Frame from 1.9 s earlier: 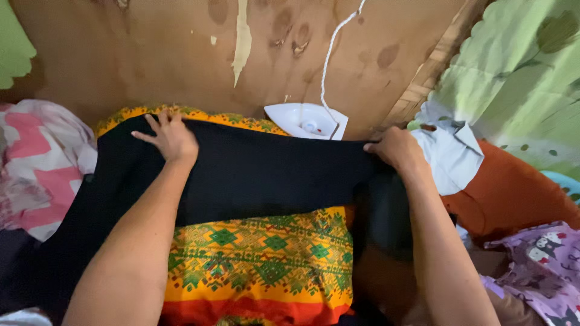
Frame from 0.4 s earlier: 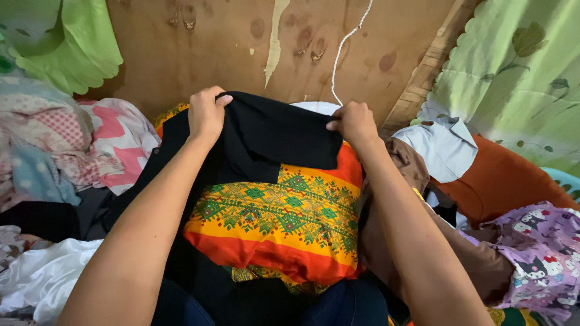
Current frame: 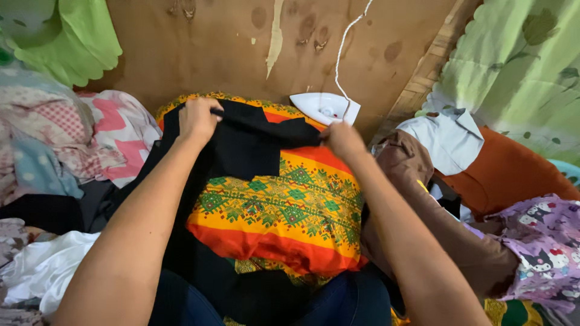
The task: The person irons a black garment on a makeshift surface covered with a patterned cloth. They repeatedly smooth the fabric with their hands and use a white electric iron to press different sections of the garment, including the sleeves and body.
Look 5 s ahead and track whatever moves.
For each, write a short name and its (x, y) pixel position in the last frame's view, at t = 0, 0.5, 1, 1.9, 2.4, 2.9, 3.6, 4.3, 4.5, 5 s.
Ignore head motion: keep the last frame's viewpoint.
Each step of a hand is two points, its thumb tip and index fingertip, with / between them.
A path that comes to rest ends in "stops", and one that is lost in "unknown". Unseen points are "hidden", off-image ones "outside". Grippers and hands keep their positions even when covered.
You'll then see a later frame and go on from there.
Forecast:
black garment: (236, 145) (239, 151) (239, 147) (255, 135) (274, 126) (303, 126) (290, 140) (282, 150) (278, 147) (243, 149)
left hand: (221, 116)/(221, 107) (210, 136)/(220, 132) (209, 140)/(218, 137) (236, 92)/(232, 89) (256, 91)/(256, 83) (303, 88)/(301, 81) (361, 127)/(360, 121) (356, 170)/(357, 156) (350, 162)/(353, 153) (259, 141)/(253, 132)
right hand: (327, 140)/(322, 138) (305, 159)/(318, 169) (298, 162)/(308, 163) (356, 104)/(362, 88) (397, 81)/(402, 79) (469, 72)/(482, 79) (512, 108)/(529, 112) (487, 156)/(483, 151) (458, 149)/(454, 144) (291, 150)/(290, 137)

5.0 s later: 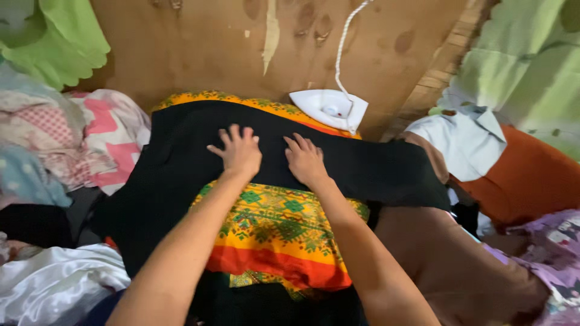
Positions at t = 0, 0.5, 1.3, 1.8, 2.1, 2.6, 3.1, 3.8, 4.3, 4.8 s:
black garment: (236, 152) (243, 151) (246, 156) (240, 153) (244, 154) (231, 155) (230, 154) (239, 150) (243, 153) (217, 153)
left hand: (253, 142)/(246, 132) (230, 120)/(224, 105) (227, 108)/(221, 92) (206, 127)/(199, 120) (244, 123)/(235, 116) (267, 138)/(259, 122) (271, 142)/(268, 132) (300, 147)/(296, 129) (263, 135)/(255, 118) (261, 134)/(252, 116)
right hand: (288, 153)/(287, 137) (291, 166)/(296, 153) (281, 163)/(273, 160) (328, 155)/(334, 140) (302, 154)/(305, 137) (326, 145)/(332, 136) (334, 143)/(338, 135) (310, 154)/(312, 140) (338, 173)/(345, 162) (327, 121)/(330, 116)

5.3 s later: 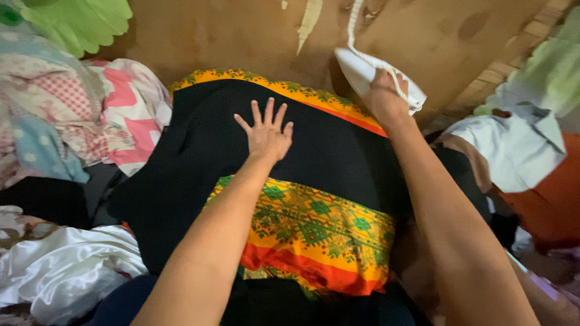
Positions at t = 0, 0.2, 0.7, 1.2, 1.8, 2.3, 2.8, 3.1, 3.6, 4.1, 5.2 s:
black garment: (237, 140) (239, 145) (239, 142) (236, 146) (236, 144) (237, 146) (237, 146) (235, 146) (240, 146) (237, 142) (256, 141)
white electric iron: (379, 81) (369, 120) (324, 142) (324, 151) (307, 130) (313, 151) (305, 145) (300, 143) (313, 163) (318, 178) (386, 182)
left hand: (289, 126)/(282, 105) (281, 126)/(276, 105) (269, 127)/(256, 107) (266, 129)/(254, 108) (265, 129)/(253, 109) (267, 130)/(252, 110) (259, 129)/(245, 109) (259, 131)/(246, 112) (240, 142)/(238, 126) (214, 153)/(194, 135) (207, 134)/(193, 124)
right hand: (366, 87)/(378, 78) (369, 88)/(384, 96) (315, 114)/(320, 111) (310, 122)/(314, 114) (295, 101)/(306, 102) (300, 122)/(305, 116) (291, 115)/(299, 112) (287, 114)/(295, 109) (301, 136)/(304, 124) (293, 160)/(314, 151) (365, 164)/(398, 163)

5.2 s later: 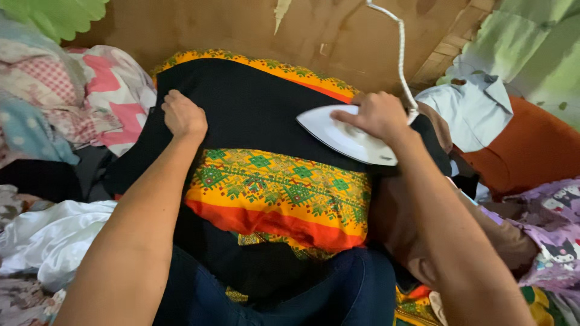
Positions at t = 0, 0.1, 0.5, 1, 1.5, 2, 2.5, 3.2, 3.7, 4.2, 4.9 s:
black garment: (237, 113) (237, 113) (235, 109) (231, 109) (224, 105) (226, 102) (233, 114) (233, 117) (220, 120) (221, 120) (216, 120)
white electric iron: (352, 133) (361, 143) (280, 141) (293, 141) (267, 137) (249, 141) (306, 130) (297, 124) (299, 116) (314, 129) (331, 141)
left hand: (191, 108)/(177, 98) (189, 106)/(177, 97) (189, 100)/(180, 95) (186, 103)/(182, 94) (179, 99)/(177, 87) (183, 97)/(182, 82) (198, 101)/(184, 95) (215, 98)/(214, 90) (256, 110)/(238, 93) (257, 112)/(240, 93) (256, 106)/(239, 85)
right hand: (334, 119)/(362, 119) (340, 131)/(363, 128) (261, 129)/(283, 125) (274, 127)/(296, 123) (239, 126)/(260, 117) (220, 131)/(240, 120) (285, 112)/(308, 109) (276, 107)/(296, 104) (281, 93)/(304, 95) (296, 103)/(320, 108) (315, 111)/(336, 120)

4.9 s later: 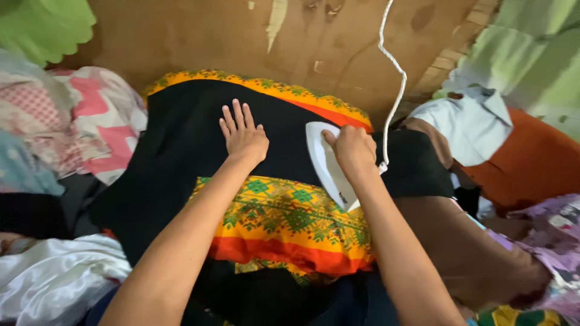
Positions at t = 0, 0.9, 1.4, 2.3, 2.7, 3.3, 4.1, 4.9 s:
black garment: (219, 140) (250, 141) (246, 142) (247, 141) (246, 141) (238, 142) (234, 139) (233, 138)
white electric iron: (338, 165) (357, 172) (350, 160) (342, 168) (335, 148) (322, 149) (319, 141) (311, 144)
left hand: (260, 126)/(243, 105) (304, 141)/(295, 118) (304, 141)/(294, 118) (301, 139)/(289, 118) (301, 141)/(291, 121) (283, 139)/(270, 117) (282, 137)/(272, 116) (278, 135)/(265, 113)
right hand: (322, 134)/(343, 142) (350, 141)/(369, 150) (345, 128)/(359, 135) (333, 136)/(352, 142) (325, 115)/(343, 122) (309, 117)/(328, 124) (306, 110)/(326, 116) (296, 113)/(316, 120)

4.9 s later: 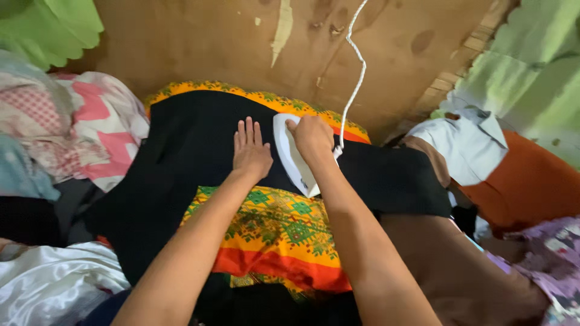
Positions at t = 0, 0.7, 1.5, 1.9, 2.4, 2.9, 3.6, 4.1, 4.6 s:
black garment: (222, 147) (221, 150) (223, 150) (222, 146) (239, 154) (260, 159) (230, 148) (211, 148) (209, 145)
white electric iron: (300, 154) (299, 165) (305, 172) (304, 157) (350, 187) (349, 181) (301, 166) (285, 167) (292, 164)
left hand: (268, 144)/(254, 122) (261, 143)/(249, 122) (261, 142)/(247, 121) (260, 138)/(247, 118) (294, 134)/(295, 119) (299, 119)/(294, 112) (245, 102)/(239, 94) (206, 108)/(197, 102) (215, 110)/(211, 99)
right hand: (285, 123)/(306, 130) (286, 137)/(306, 142) (289, 140)/(310, 144) (290, 127)/(308, 133) (340, 156)/(359, 164) (340, 148)/(359, 158) (289, 133)/(312, 141) (270, 133)/(293, 143) (277, 132)/(298, 140)

